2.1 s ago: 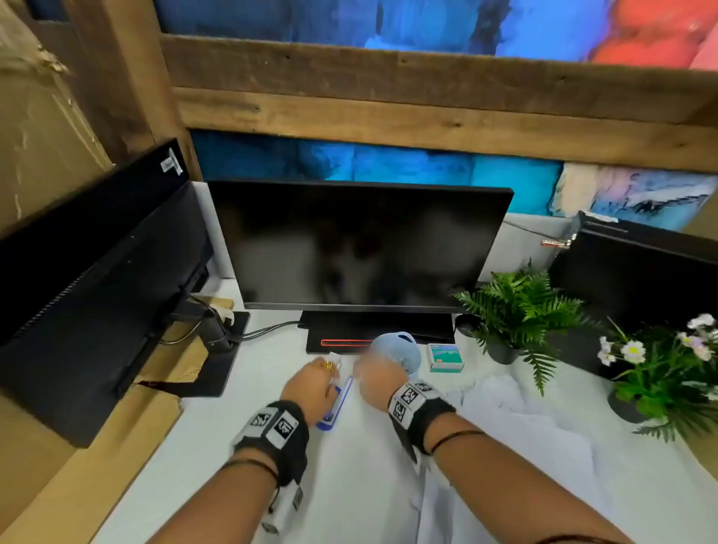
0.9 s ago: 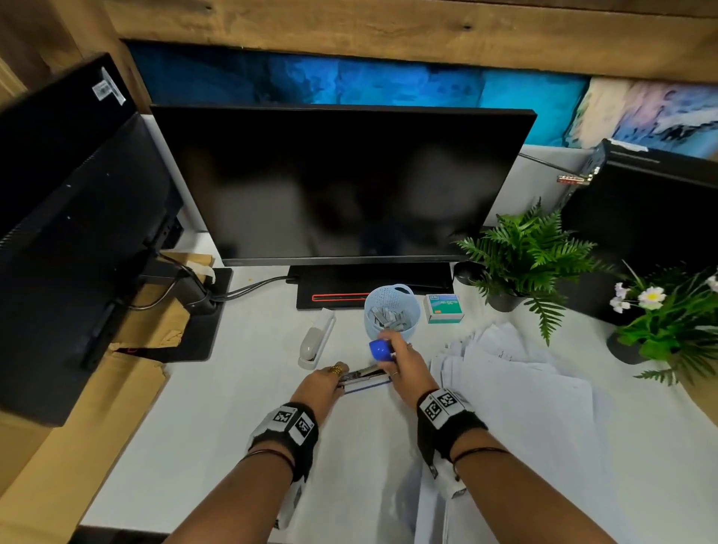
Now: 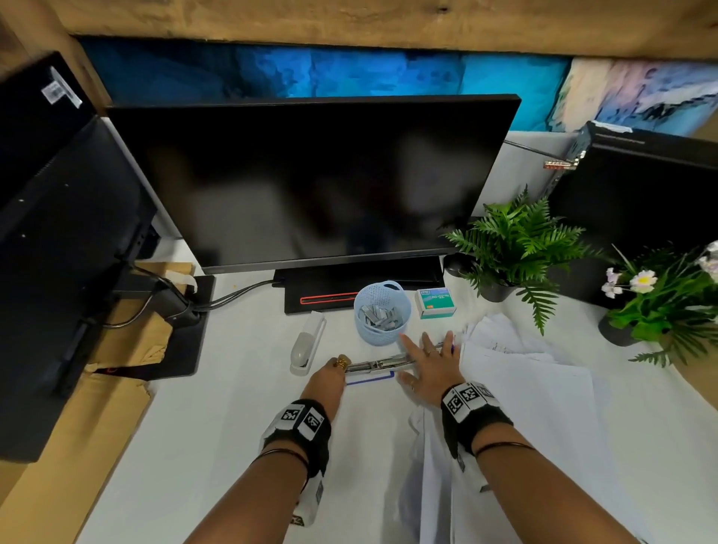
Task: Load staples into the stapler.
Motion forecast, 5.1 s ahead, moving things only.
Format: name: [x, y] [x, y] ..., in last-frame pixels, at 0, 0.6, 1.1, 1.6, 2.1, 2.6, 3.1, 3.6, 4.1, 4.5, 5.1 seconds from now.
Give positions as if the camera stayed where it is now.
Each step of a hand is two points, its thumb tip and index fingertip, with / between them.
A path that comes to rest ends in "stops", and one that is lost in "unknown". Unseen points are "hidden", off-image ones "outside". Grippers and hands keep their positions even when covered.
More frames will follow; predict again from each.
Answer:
strip of staples: hidden hidden hidden hidden hidden [381, 316] [366, 308] [367, 359] [366, 362] [365, 364] hidden
left hand: [341, 373]/[343, 368] [354, 371]/[361, 348] [389, 308]/[392, 304] [385, 314]/[391, 305] [379, 317]/[383, 312] [382, 315]/[369, 311] [372, 310]/[372, 305] [362, 361]/[364, 353] stops
right hand: [399, 370]/[402, 335] [407, 354]/[393, 351] [408, 356]/[396, 353] stops

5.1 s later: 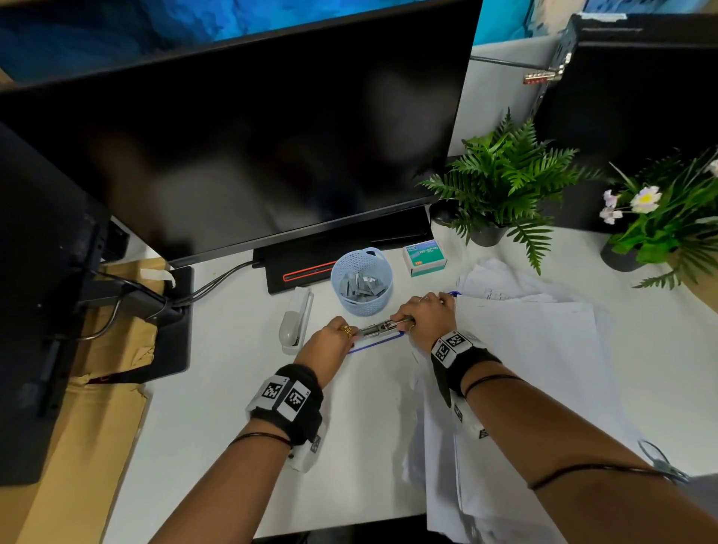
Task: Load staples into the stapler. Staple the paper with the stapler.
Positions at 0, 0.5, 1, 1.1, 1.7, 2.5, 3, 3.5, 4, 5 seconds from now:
blue stapler: [380, 332] [379, 333] [379, 333] [380, 332] [388, 329] [385, 330] [381, 330] [363, 339] [363, 337] [576, 388]
blank white paper sheets: [538, 387] [538, 387] [538, 387] [538, 387] [538, 387] [538, 387] [538, 387] [538, 387] [538, 387] [522, 398]
left hand: [352, 335]/[355, 326] [350, 332]/[355, 325] [359, 325]/[357, 324] [360, 325]/[359, 323] [373, 321]/[372, 322] [357, 340]/[355, 321] [359, 340]/[355, 329] [343, 361]/[347, 322] [340, 365]/[340, 322] [498, 406]/[455, 366]
right hand: [402, 317]/[392, 315] [402, 316]/[393, 314] [404, 318]/[392, 315] [403, 318]/[391, 315] [401, 318]/[393, 315] [405, 327]/[406, 307] [408, 309]/[391, 288] [373, 336]/[359, 324] [371, 353]/[372, 325] [560, 399]/[580, 395]

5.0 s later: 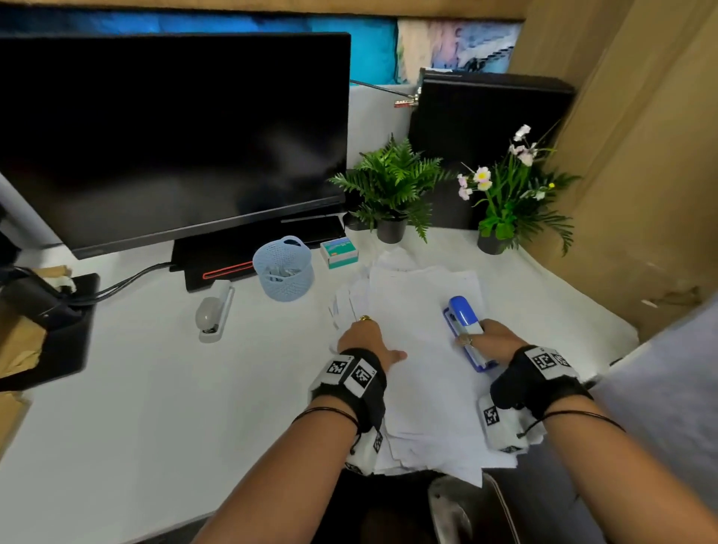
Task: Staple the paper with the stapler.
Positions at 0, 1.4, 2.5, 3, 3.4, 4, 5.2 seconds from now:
blue stapler: [467, 331] [489, 349] [477, 330] [477, 293] [438, 281] [478, 237] [459, 261]
blank white paper sheets: [432, 359] [410, 348] [415, 355] [404, 353] [398, 356] [414, 366] [417, 382]
left hand: [405, 349]/[368, 326] [361, 369]/[351, 354] [335, 294]/[331, 283] [353, 276]/[357, 263] [363, 268]/[361, 239] [378, 273]/[386, 247] [401, 291]/[405, 265]
right hand: [456, 342]/[471, 339] [473, 351]/[479, 348] [471, 358]/[473, 318] [452, 326]/[478, 293] [436, 286]/[430, 272] [498, 199]/[488, 202] [458, 219]/[457, 236]

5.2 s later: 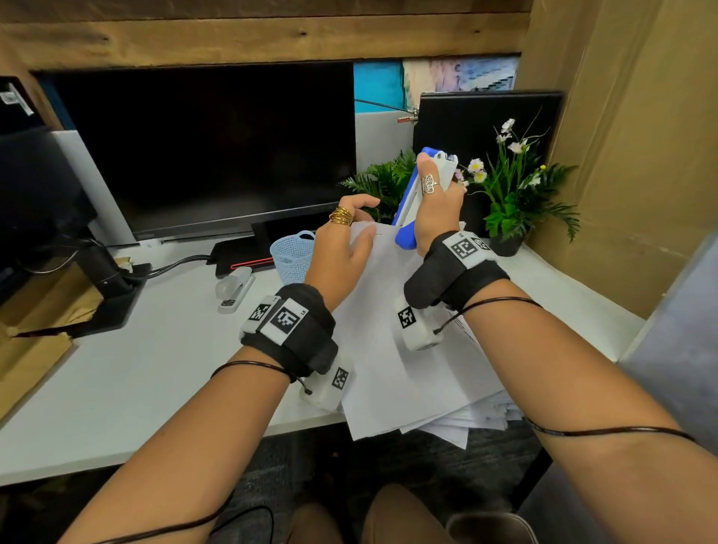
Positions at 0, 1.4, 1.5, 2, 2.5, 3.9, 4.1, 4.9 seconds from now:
blue stapler: [422, 199] [415, 206] [409, 213] [504, 274] [513, 321] hidden hidden [532, 318]
blank white paper sheets: [398, 334] [387, 348] [384, 355] [401, 354] [407, 354] [480, 411] [506, 428] [539, 522]
left hand: [371, 226]/[372, 200] [374, 245]/[366, 215] [380, 249]/[373, 229] [369, 255]/[355, 260] [363, 271]/[354, 258] [462, 324]/[442, 297] [460, 326]/[452, 312] [498, 376]/[472, 333]
right hand: [417, 160]/[414, 171] [413, 166]/[406, 186] [406, 173]/[401, 192] [491, 255]/[512, 257] [499, 323]/[516, 307] [558, 336]/[531, 313] [580, 386]/[571, 360] [575, 492]/[566, 491]

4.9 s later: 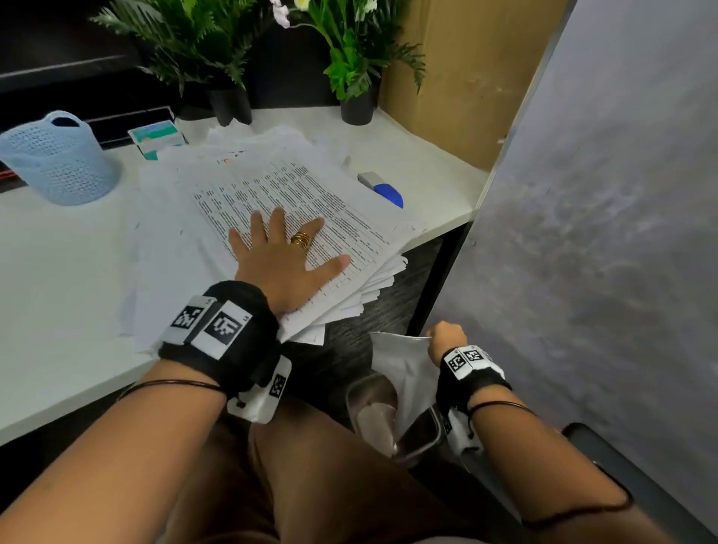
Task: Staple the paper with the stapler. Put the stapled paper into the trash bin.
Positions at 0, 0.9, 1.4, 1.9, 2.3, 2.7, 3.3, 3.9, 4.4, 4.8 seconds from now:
blue stapler: [383, 191] [383, 191] [383, 191] [383, 191] [379, 192] [375, 193] [369, 195] [370, 131] [335, 107] [322, 112]
blank white paper sheets: [406, 376] [399, 399] [402, 417] stops
printed paper sheets: [292, 219] [292, 219] [288, 218] [287, 240] [288, 234] [256, 233] [261, 334] [272, 312] [270, 306] [258, 312]
left hand: [348, 258]/[320, 216] [347, 253]/[320, 215] [347, 245]/[307, 209] [314, 259]/[302, 228] [281, 224]/[278, 189] [279, 118]/[265, 108] [259, 171]/[239, 181] [228, 164]/[229, 154] [236, 150]/[235, 154] [244, 151]/[240, 169]
right hand: [435, 339]/[430, 339] [391, 366]/[404, 337] [397, 235]/[395, 244] [371, 208]/[393, 178] [374, 175]/[379, 191] [318, 141]/[308, 139] [351, 187]/[370, 168] [357, 136]/[385, 114] [312, 84]/[333, 74] [292, 68]/[298, 77]

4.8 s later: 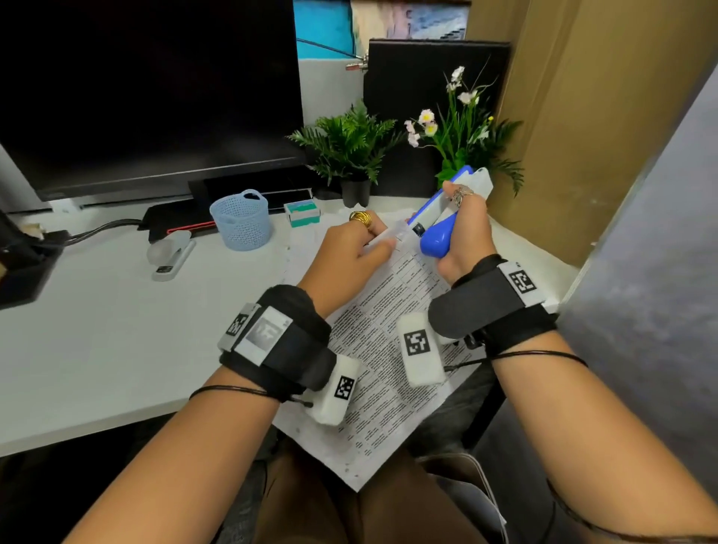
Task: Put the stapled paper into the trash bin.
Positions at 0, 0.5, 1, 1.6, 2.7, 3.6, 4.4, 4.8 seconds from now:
blue stapler: [448, 212] [448, 216] [448, 226] [437, 239] [502, 289] stops
printed paper sheets: [370, 353] [366, 358] [374, 365] [370, 385] [382, 374] [411, 381] [477, 443] [466, 463]
left hand: [393, 234]/[389, 245] [401, 236]/[393, 257] [392, 232]/[386, 245] [411, 251]/[400, 252] [388, 264]/[390, 243] [406, 290]/[415, 290] [445, 313]/[439, 292] [444, 317]/[438, 294]
right hand: [433, 184]/[434, 189] [434, 184]/[430, 198] [456, 187]/[437, 208] [434, 202]/[424, 221] [409, 299]/[406, 280] [431, 351]/[422, 317] [517, 423]/[497, 417] [503, 435]/[497, 431]

